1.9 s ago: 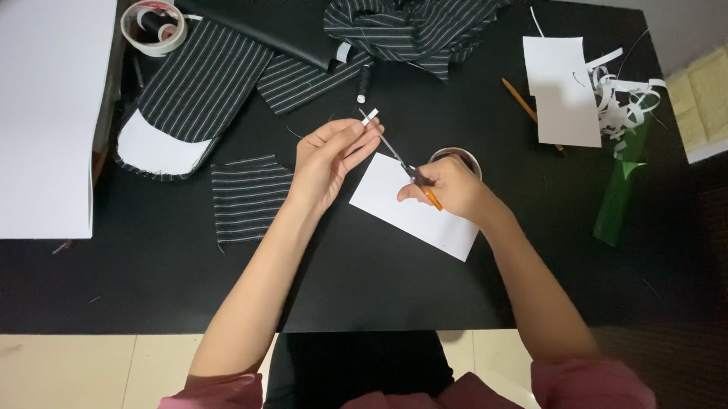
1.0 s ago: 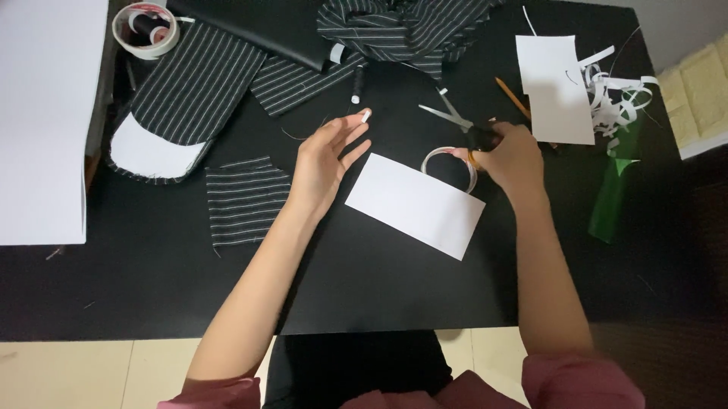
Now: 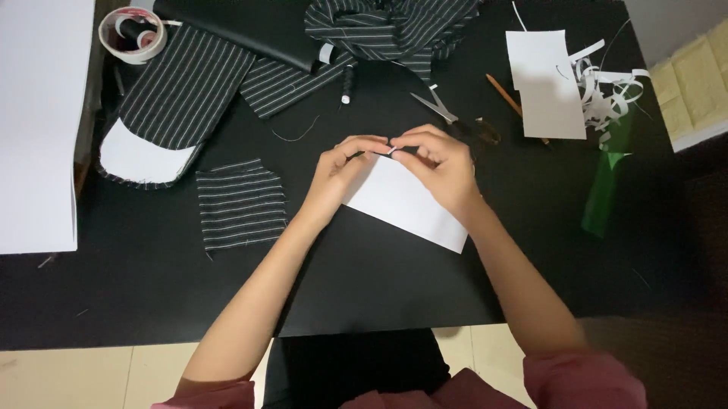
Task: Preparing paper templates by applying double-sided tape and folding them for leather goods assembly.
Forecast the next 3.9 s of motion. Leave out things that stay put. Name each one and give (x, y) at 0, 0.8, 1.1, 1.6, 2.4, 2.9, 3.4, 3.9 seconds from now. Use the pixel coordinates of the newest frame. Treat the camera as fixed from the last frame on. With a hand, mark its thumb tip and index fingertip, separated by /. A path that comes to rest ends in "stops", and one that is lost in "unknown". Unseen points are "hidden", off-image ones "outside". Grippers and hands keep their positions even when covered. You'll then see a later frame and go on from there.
white rectangular paper template: (409, 202) (410, 191) (417, 214) (417, 215) (421, 212) (412, 215) (405, 213) (400, 212)
small piece of white double-sided tape: (392, 150) (417, 107) hidden hidden hidden hidden hidden hidden
left hand: (369, 154)/(390, 147) (387, 162)/(381, 146) (393, 168)/(399, 158) (391, 167)/(398, 153) (390, 174)/(396, 155) (382, 160)/(387, 150) (376, 157)/(380, 147) (367, 158)/(366, 153)
right hand: (398, 153)/(395, 144) (412, 144)/(416, 123) (399, 149)/(401, 147) (392, 155)/(400, 156) (393, 154)/(400, 153) (439, 105)/(442, 103) (434, 84)/(431, 81) (425, 115)/(447, 111)

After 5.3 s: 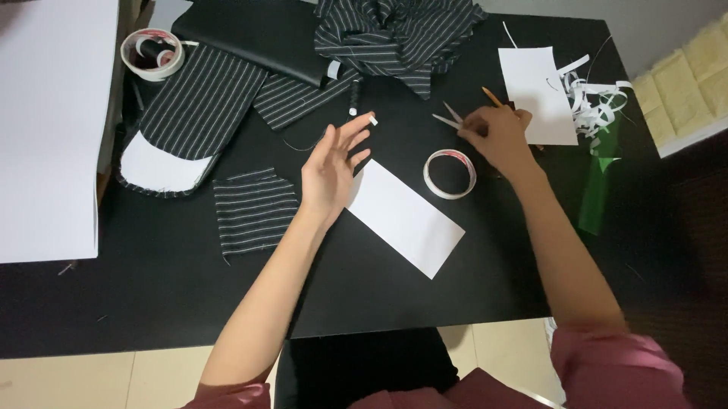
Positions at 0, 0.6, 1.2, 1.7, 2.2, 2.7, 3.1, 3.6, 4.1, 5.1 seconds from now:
white rectangular paper template: (404, 219) (404, 219) (405, 218) (414, 224) (419, 235) (419, 238) (424, 236) (417, 240) (435, 178) (447, 176)
small piece of white double-sided tape: (373, 120) (372, 116) (410, 137) (422, 144) (420, 153) (415, 154) (429, 150) hidden hidden hidden
left hand: (327, 125)/(367, 115) (324, 125)/(368, 109) (375, 182)/(364, 166) (382, 197)/(374, 171) (381, 201)/(387, 177) (386, 202)/(388, 182) (385, 202)/(386, 178) (389, 207)/(388, 176) (390, 159)/(391, 153) (397, 167)/(408, 158)
right hand: (458, 130)/(464, 123) (370, 119)/(370, 114) (383, 209)/(413, 144) (392, 213)/(419, 151) (395, 222)/(417, 152) (396, 222)/(414, 151) (398, 223)/(423, 156) (411, 213)/(436, 145) (402, 157)/(406, 156) (400, 161)/(404, 165)

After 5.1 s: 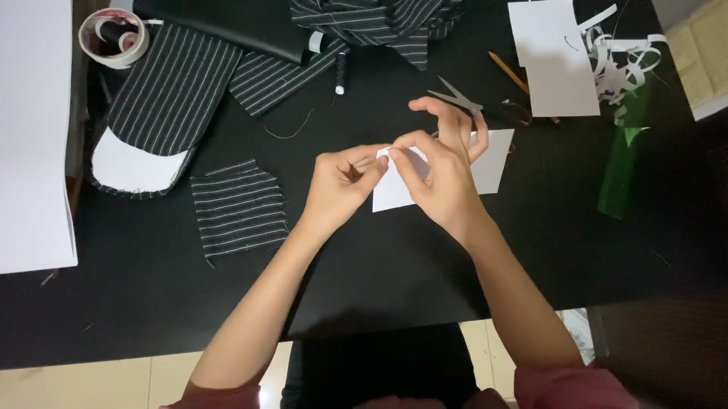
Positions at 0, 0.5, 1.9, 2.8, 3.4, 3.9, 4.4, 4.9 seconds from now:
white rectangular paper template: (440, 170) (439, 171) (373, 142) (406, 79) (409, 112) (429, 129) (430, 126) (431, 123)
left hand: (386, 159)/(397, 148) (385, 167)/(396, 151) (319, 113)/(328, 109) (407, 175)/(409, 157) (376, 144)/(375, 140) (388, 160)/(396, 149) (387, 162)/(397, 164) (388, 162)/(395, 166)
right hand: (389, 151)/(394, 156) (388, 152)/(398, 158) (477, 95)/(477, 105) (453, 105)/(446, 100) (434, 129)/(449, 119) (391, 148)/(392, 145) (390, 155)/(390, 158) (394, 154)/(393, 159)

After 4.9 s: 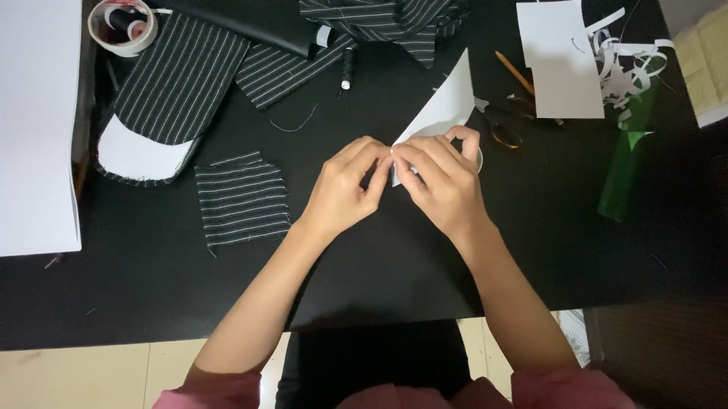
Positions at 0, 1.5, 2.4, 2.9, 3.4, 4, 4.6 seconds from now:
white rectangular paper template: (436, 120) (390, 150) (409, 144) (414, 128) (401, 126) (387, 109) (421, 120)
left hand: (392, 158)/(399, 162) (318, 121)/(325, 131) (389, 146)/(392, 137) (396, 151)/(404, 141) (394, 153)/(402, 147) (346, 123)/(348, 115) (368, 133)/(372, 126)
right hand: (398, 150)/(397, 155) (560, 87)/(558, 76) (420, 132)/(415, 136) (406, 139)/(402, 141) (402, 143)/(401, 146) (558, 97)/(558, 93) (591, 85)/(565, 82)

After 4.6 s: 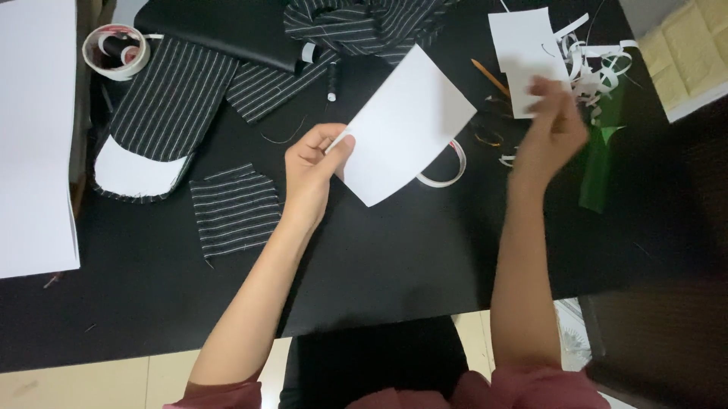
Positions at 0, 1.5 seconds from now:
white rectangular paper template: (400, 125) (373, 215)
left hand: (352, 139)/(356, 133) (374, 174)/(383, 169)
right hand: (552, 85)/(531, 83) (381, 159)/(379, 162)

